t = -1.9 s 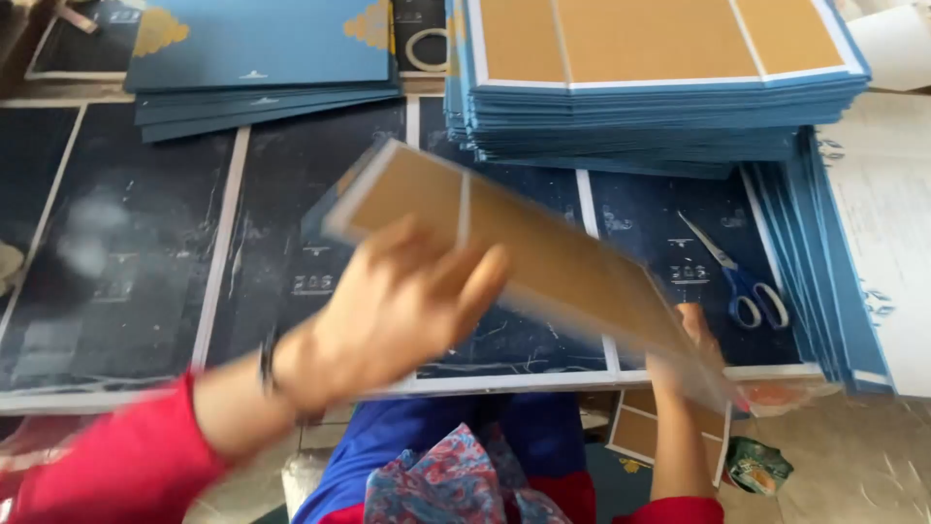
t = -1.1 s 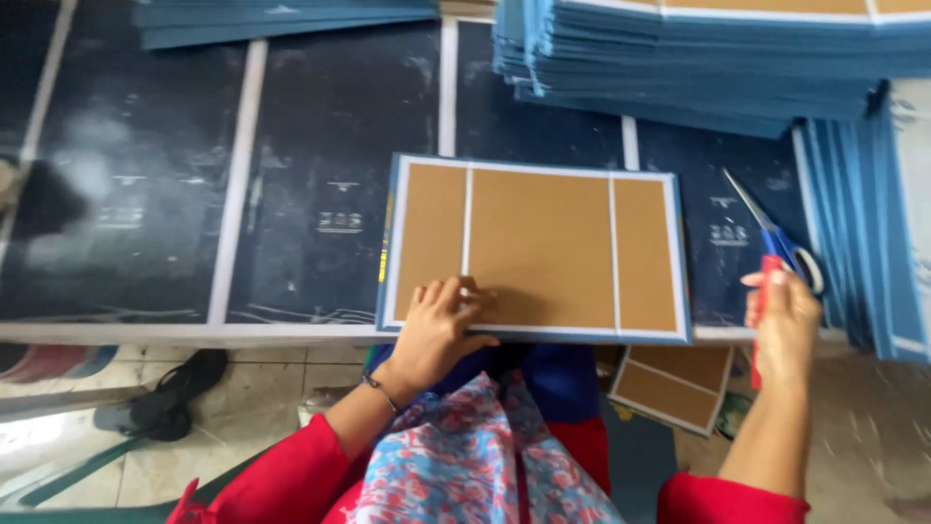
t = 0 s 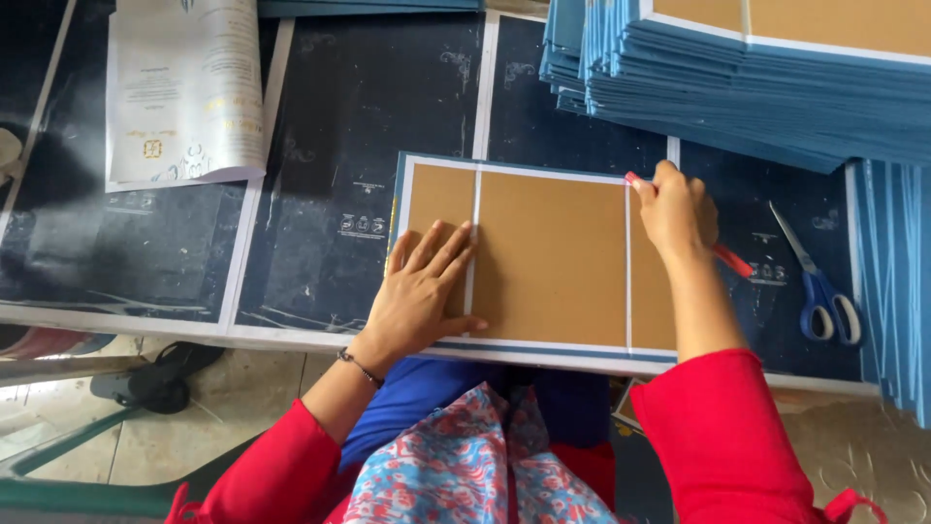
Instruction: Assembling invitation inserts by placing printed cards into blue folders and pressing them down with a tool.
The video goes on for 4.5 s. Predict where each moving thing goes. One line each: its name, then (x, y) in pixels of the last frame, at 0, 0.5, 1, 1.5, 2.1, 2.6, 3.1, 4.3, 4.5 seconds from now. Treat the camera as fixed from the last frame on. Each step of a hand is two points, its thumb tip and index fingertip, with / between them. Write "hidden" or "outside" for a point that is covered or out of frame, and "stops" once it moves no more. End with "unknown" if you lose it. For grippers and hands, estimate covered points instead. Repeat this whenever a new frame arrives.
red pen-shaped pressing tool: (691, 229) (691, 282) (715, 410) (678, 396) (551, 368) (559, 213) (550, 207) (631, 337) (630, 337)
white printed invitation sheet: (186, 87) (186, 87) (186, 87) (186, 87) (186, 87) (186, 87) (186, 87) (186, 87) (221, 182)
left hand: (485, 332)/(476, 242) (479, 329)/(475, 238) (482, 329)/(475, 242) (469, 360)/(464, 245) (469, 359)/(472, 268) (465, 355)/(467, 269) (466, 352)/(467, 270) (117, 230)/(43, 227) (194, 220)/(80, 223)
right hand: (640, 186)/(653, 190) (637, 240)/(647, 248) (641, 374)/(658, 386) (606, 344)/(633, 366) (478, 343)/(488, 334) (505, 178)/(520, 189) (493, 173)/(502, 176) (611, 295)/(612, 297) (611, 295)/(611, 297)

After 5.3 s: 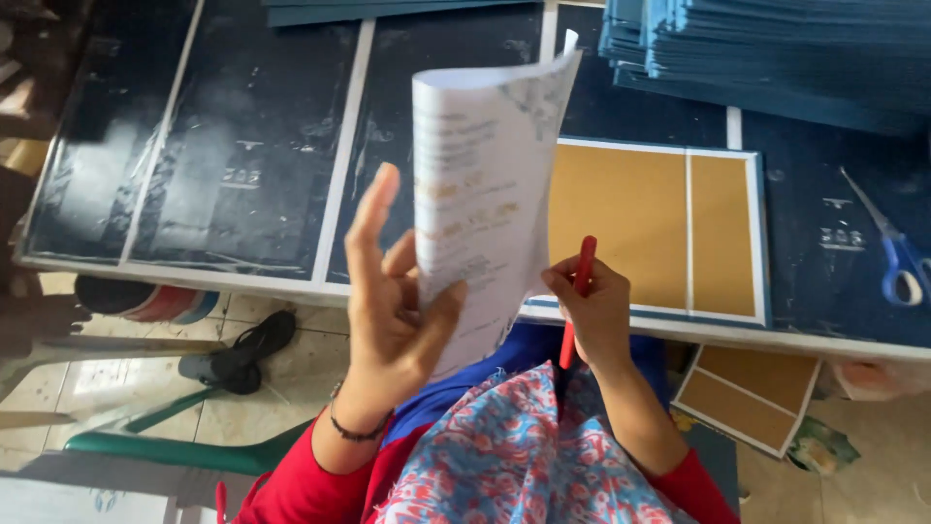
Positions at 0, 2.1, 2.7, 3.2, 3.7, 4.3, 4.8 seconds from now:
red pen-shaped pressing tool: (576, 303) (803, 348) (803, 330) hidden hidden (810, 334) (808, 333)
white printed invitation sheet: (484, 211) (632, 226) (625, 216) (610, 216) (619, 223) (621, 230) (614, 227)
left hand: (462, 288)/(388, 186) (454, 263)/(450, 262) (450, 264)/(443, 264) (458, 264)/(453, 262) (465, 262)/(449, 256) (645, 230)/(647, 160) (655, 252)/(659, 188)
right hand: (547, 274)/(553, 283) (779, 314)/(791, 314) (760, 308)/(771, 306) unknown

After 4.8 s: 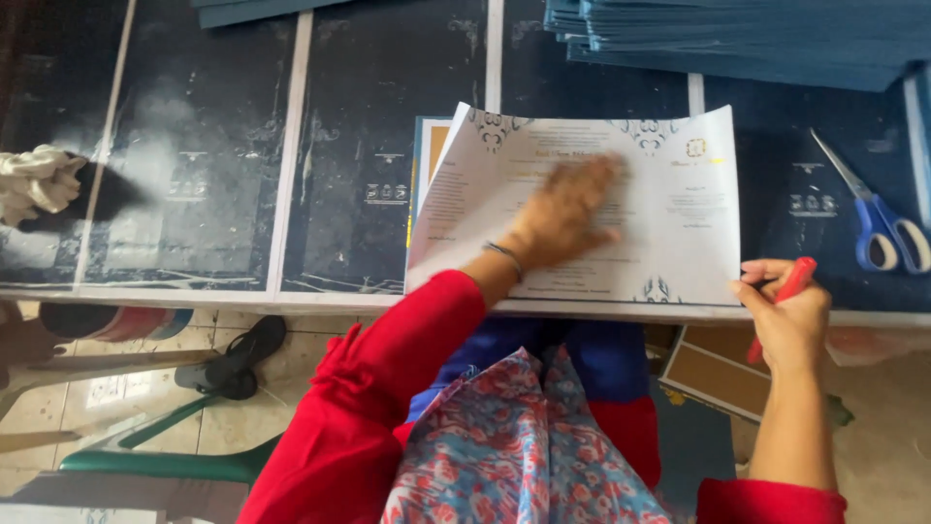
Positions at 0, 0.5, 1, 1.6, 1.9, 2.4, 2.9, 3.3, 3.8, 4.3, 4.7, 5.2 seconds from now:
red pen-shaped pressing tool: (780, 310) (803, 285) (689, 372) (650, 190) (657, 278) (656, 242) (656, 257) (654, 346) (661, 364) (648, 183) (664, 373) (660, 346)
left hand: (618, 237)/(618, 169) (608, 258)/(591, 175) (647, 289)/(640, 190) (625, 199)/(610, 134) (626, 198)/(610, 134) (627, 197)/(609, 136) (621, 203)/(620, 145) (643, 237)/(655, 173) (604, 242)/(595, 172) (536, 235)/(510, 166) (539, 243)/(510, 172) (538, 243)/(508, 172)
right hand: (736, 286)/(747, 284) (752, 252)/(765, 254) (679, 316)/(686, 289) (645, 148)/(645, 130) (650, 226)/(652, 202) (647, 193)/(648, 173) (647, 208)/(649, 191) (648, 307)/(657, 279) (651, 321)/(659, 295) (647, 136)/(645, 117) (656, 327)/(661, 302) (655, 294)/(657, 268)

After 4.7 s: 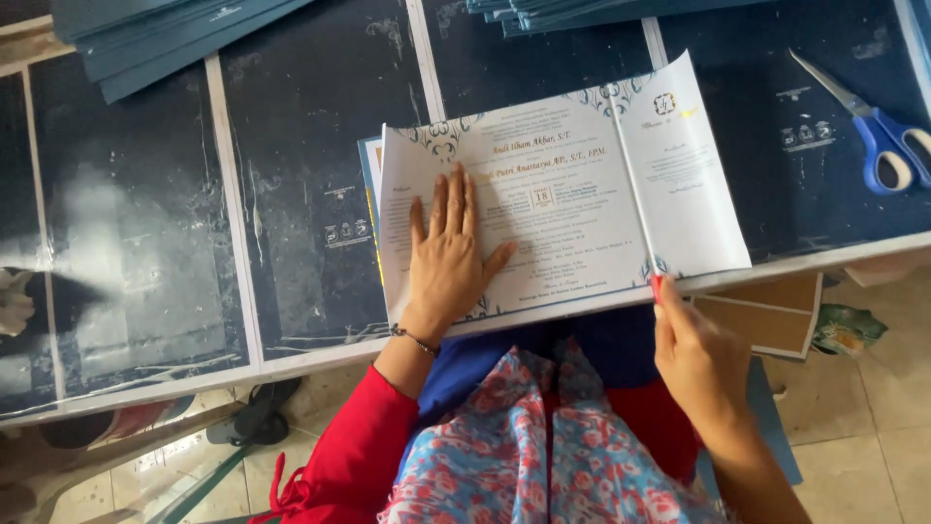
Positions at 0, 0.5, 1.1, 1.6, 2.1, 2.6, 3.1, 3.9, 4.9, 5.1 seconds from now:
red pen-shaped pressing tool: (679, 354) (670, 324) (666, 184) (694, 298) (511, 383) (474, 175) (473, 203) (501, 383) (576, 276) (667, 292)
white printed invitation sheet: (554, 198) (552, 200) (554, 207) (553, 208) (546, 203) (540, 203) (535, 203) (542, 202) (547, 214) (542, 212)
left hand: (518, 248)/(468, 180) (516, 249)/(467, 181) (406, 275)/(371, 261) (426, 254)/(417, 257) (396, 271)/(384, 279) (395, 272)/(383, 279) (392, 272)/(380, 283) (395, 273)/(384, 280) (392, 279)/(381, 283) (386, 283)/(378, 288)
right hand: (661, 306)/(661, 278) (652, 270)/(649, 242) (655, 151)/(657, 116) (689, 252)/(694, 226) (500, 332)/(499, 308) (453, 141)/(454, 134) (453, 159)/(454, 156) (482, 333)/(478, 305) (566, 236)/(557, 202) (647, 264)/(644, 222)

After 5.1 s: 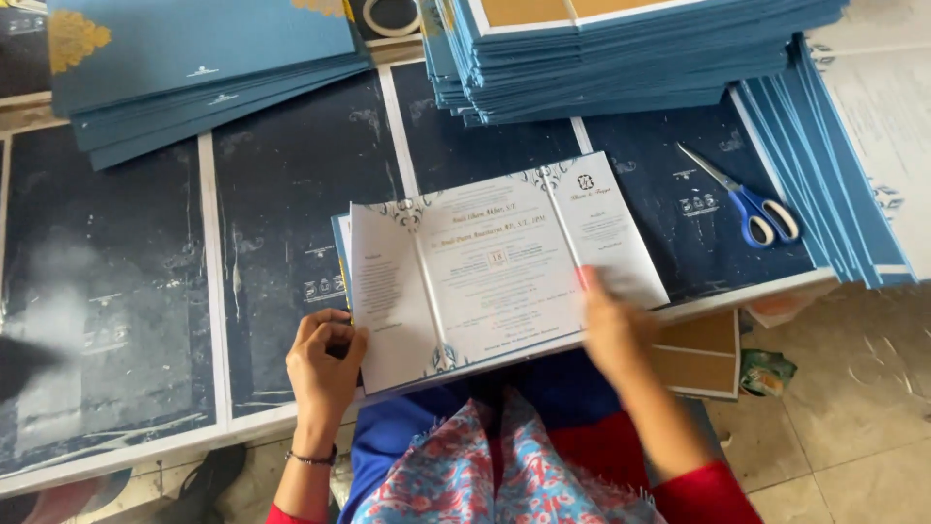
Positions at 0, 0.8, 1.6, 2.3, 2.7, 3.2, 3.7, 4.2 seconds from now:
red pen-shaped pressing tool: (611, 335) (666, 207) (634, 168) (604, 181) (629, 285) (581, 305) (525, 203) (499, 212)
left hand: (362, 335)/(354, 340) (291, 338)/(295, 331) (374, 359)/(342, 306) stops
right hand: (592, 312)/(586, 276) (623, 190)/(611, 182) (599, 160)/(586, 151) (567, 177)/(551, 165) (582, 284)/(565, 270) (540, 305)/(523, 301) (486, 211)/(472, 206) (457, 220)/(451, 213)

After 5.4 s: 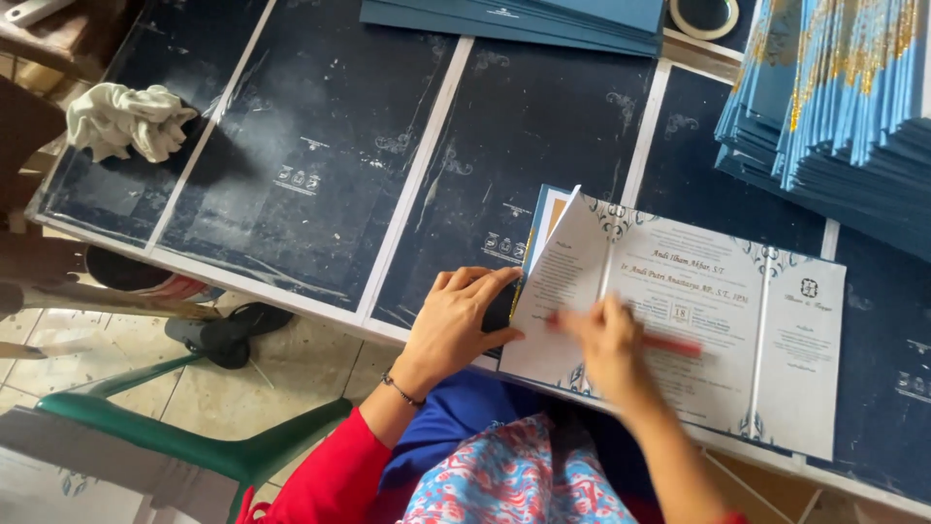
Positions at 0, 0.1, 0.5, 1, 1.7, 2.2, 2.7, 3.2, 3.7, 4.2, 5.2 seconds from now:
red pen-shaped pressing tool: (626, 335) (637, 256) (588, 370) (593, 284) (621, 266) (644, 288) (695, 271) (555, 325) (715, 471) (531, 416) (720, 475)
left hand: (516, 339)/(516, 272) (513, 339)/(517, 270) (519, 333)/(504, 260) (501, 298)/(494, 262) (516, 345)/(528, 271) (514, 355)/(525, 272) (516, 388)/(522, 289) (515, 388)/(498, 272) (515, 329)/(530, 261) (535, 340)/(542, 261) (539, 340)/(546, 260)
right hand: (578, 319)/(561, 315) (585, 247)/(579, 241) (541, 359)/(529, 358) (544, 275)/(535, 277) (608, 232)/(603, 217) (645, 254)/(645, 233) (702, 229)/(704, 219) (517, 305)/(510, 296) (708, 428)/(717, 396) (514, 383)/(512, 351) (728, 434)/(744, 407)

